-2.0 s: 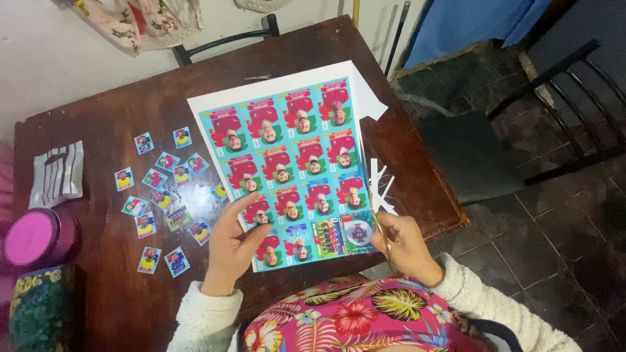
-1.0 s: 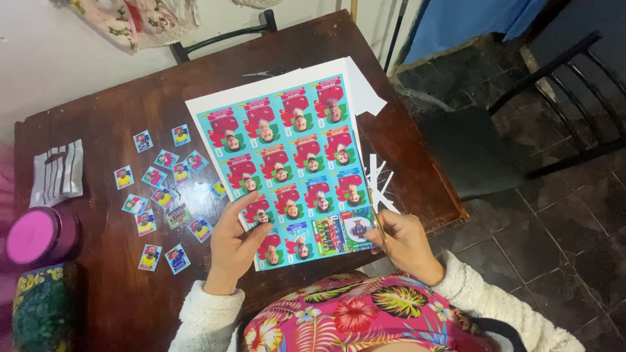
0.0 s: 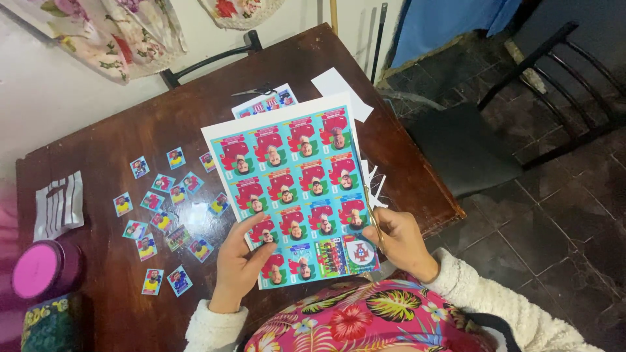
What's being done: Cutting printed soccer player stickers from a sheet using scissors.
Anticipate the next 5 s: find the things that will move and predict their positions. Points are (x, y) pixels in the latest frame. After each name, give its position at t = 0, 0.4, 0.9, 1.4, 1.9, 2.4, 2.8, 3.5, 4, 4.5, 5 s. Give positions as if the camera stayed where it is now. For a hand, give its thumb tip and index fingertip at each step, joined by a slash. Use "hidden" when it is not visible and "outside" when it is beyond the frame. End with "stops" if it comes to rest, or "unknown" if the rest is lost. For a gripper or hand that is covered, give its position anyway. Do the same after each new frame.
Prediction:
turquoise sheet of red-shirt player stickers: (291, 196) (292, 195) (306, 203) (309, 204) (315, 205) (324, 197) (271, 196) (276, 152) (231, 130) (247, 128) (244, 130)
large gold-handled scissors: (370, 205) (370, 204) (375, 196) (377, 196) (381, 193) (372, 182) (380, 129) (382, 113) (376, 204) (373, 204) (370, 203)
left hand: (273, 246)/(263, 216) (274, 248)/(263, 218) (278, 252)/(271, 221) (281, 252)/(273, 221) (287, 252)/(280, 220) (300, 232)/(296, 205) (242, 232)/(243, 204) (230, 227)/(226, 214) (208, 210)/(197, 195) (218, 208)/(208, 193) (216, 211)/(206, 195)
right hand: (362, 231)/(374, 235) (361, 231)/(370, 235) (369, 220)/(363, 219) (368, 219)/(371, 222) (373, 215)/(379, 221) (362, 187)/(364, 197) (369, 164)/(383, 161) (366, 150)/(374, 145) (377, 241)/(380, 230) (379, 245)/(374, 233) (379, 247)/(373, 235)

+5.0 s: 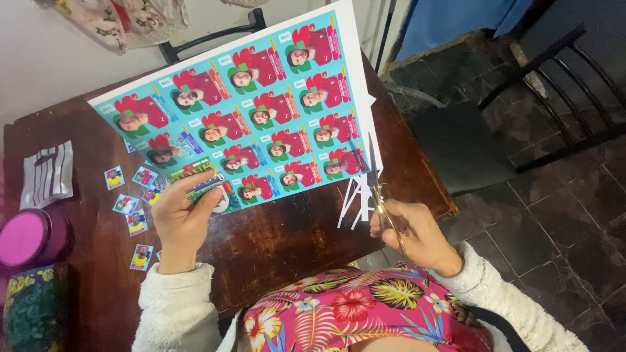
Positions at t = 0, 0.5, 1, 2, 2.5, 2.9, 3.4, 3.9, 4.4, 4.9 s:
turquoise sheet of red-shirt player stickers: (252, 110) (253, 113) (250, 111) (253, 124) (253, 135) (244, 147) (273, 157) stops
left hand: (219, 192)/(209, 175) (218, 192)/(209, 175) (216, 195)/(206, 179) (220, 200)/(211, 183) (222, 206)/(215, 188) (209, 212)/(201, 195) (236, 221)/(232, 202) stops
right hand: (384, 238)/(376, 225) (384, 238)/(375, 223) (378, 237)/(380, 231) (374, 234)/(381, 235) (402, 239)/(385, 242) (393, 230)/(390, 244) (381, 234)/(373, 223) (380, 235)/(377, 230) (374, 232)/(377, 231) (371, 231)/(378, 232)

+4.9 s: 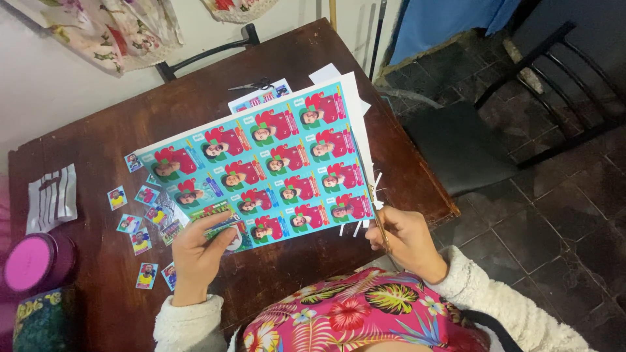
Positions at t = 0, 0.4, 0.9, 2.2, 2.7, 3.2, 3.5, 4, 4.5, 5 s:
turquoise sheet of red-shirt player stickers: (264, 165) (271, 171) (286, 185) (301, 191) (273, 187) (291, 161) (272, 125) (239, 104) (246, 111) (248, 110)
large gold-handled scissors: (373, 203) (375, 206) (380, 201) (383, 200) (391, 140) (361, 137) (375, 121) (363, 210) stops
left hand: (232, 233)/(227, 215) (235, 234)/(231, 216) (245, 240)/(243, 224) (261, 236)/(261, 220) (234, 217)/(239, 201) (215, 185)/(217, 170) (274, 214)/(271, 194) (246, 198)/(234, 175) (253, 203)/(242, 179) (254, 202)/(242, 178)
right hand: (367, 234)/(374, 235) (369, 233)/(376, 234) (373, 227)/(381, 228) (373, 218)/(382, 225) (378, 174)/(390, 172) (351, 170)/(356, 163) (354, 155)/(358, 150) (370, 253)/(367, 239) stops

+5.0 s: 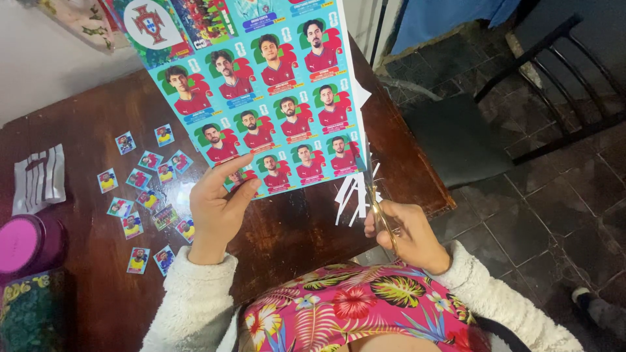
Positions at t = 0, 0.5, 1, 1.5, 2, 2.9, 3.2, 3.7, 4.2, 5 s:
turquoise sheet of red-shirt player stickers: (256, 88) (255, 88) (255, 90) (247, 90) (244, 94) (269, 115) (281, 124) (280, 124) (278, 122) (280, 134)
left hand: (259, 183)/(248, 157) (257, 184)/(246, 158) (257, 185)/(246, 159) (258, 184)/(245, 161) (257, 186)/(244, 162) (260, 205)/(253, 179) (271, 215)/(265, 191) (274, 216)/(268, 192) (273, 215)/(265, 192) (257, 200)/(247, 167)
right hand: (376, 239)/(372, 224) (376, 240)/(369, 224) (375, 238)/(371, 225) (369, 232)/(373, 229) (367, 229)/(374, 230) (382, 236)/(373, 232) (376, 234)/(371, 228) (370, 233)/(372, 228) stops

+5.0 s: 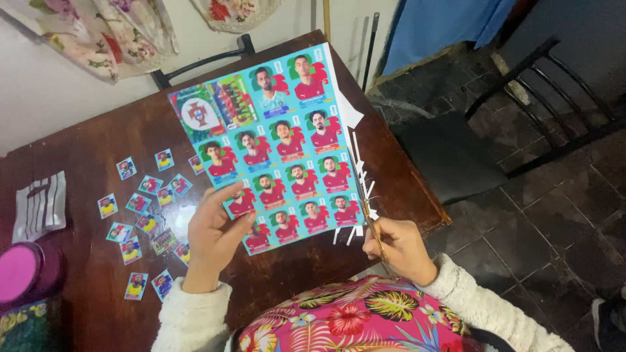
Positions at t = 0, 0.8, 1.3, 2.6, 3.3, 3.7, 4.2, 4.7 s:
turquoise sheet of red-shirt player stickers: (273, 153) (291, 180) (295, 187) (292, 185) (306, 198) stops
large gold-handled scissors: (367, 212) (369, 211) (371, 209) (372, 213) (380, 206) stops
left hand: (252, 217)/(241, 185) (264, 234)/(256, 203) (267, 241)/(260, 210) (268, 243)/(259, 211) (277, 249)/(270, 218) stops
right hand: (364, 245)/(371, 244) (370, 244)/(361, 233) (369, 240)/(365, 232) (362, 241)/(369, 236) (372, 234)/(370, 227) (372, 231)/(373, 229) (368, 230)/(374, 229) (370, 225)/(380, 231)

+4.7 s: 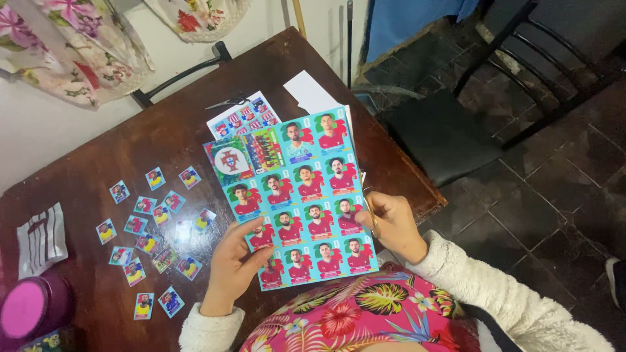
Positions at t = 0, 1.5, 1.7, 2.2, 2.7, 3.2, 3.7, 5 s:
turquoise sheet of red-shirt player stickers: (295, 199) (209, 230) (207, 239) (200, 229) (142, 190) (90, 205) (91, 207) (96, 215)
large gold-handled scissors: (365, 194) hidden hidden hidden (324, 178) (261, 238) (247, 243) (239, 245)
left hand: (270, 252)/(261, 222) (232, 257)/(209, 238) (229, 262)/(206, 244) (224, 260)/(208, 244) (172, 251)/(145, 236) (130, 264)/(98, 249) (123, 274)/(93, 256) (127, 282)/(95, 265)

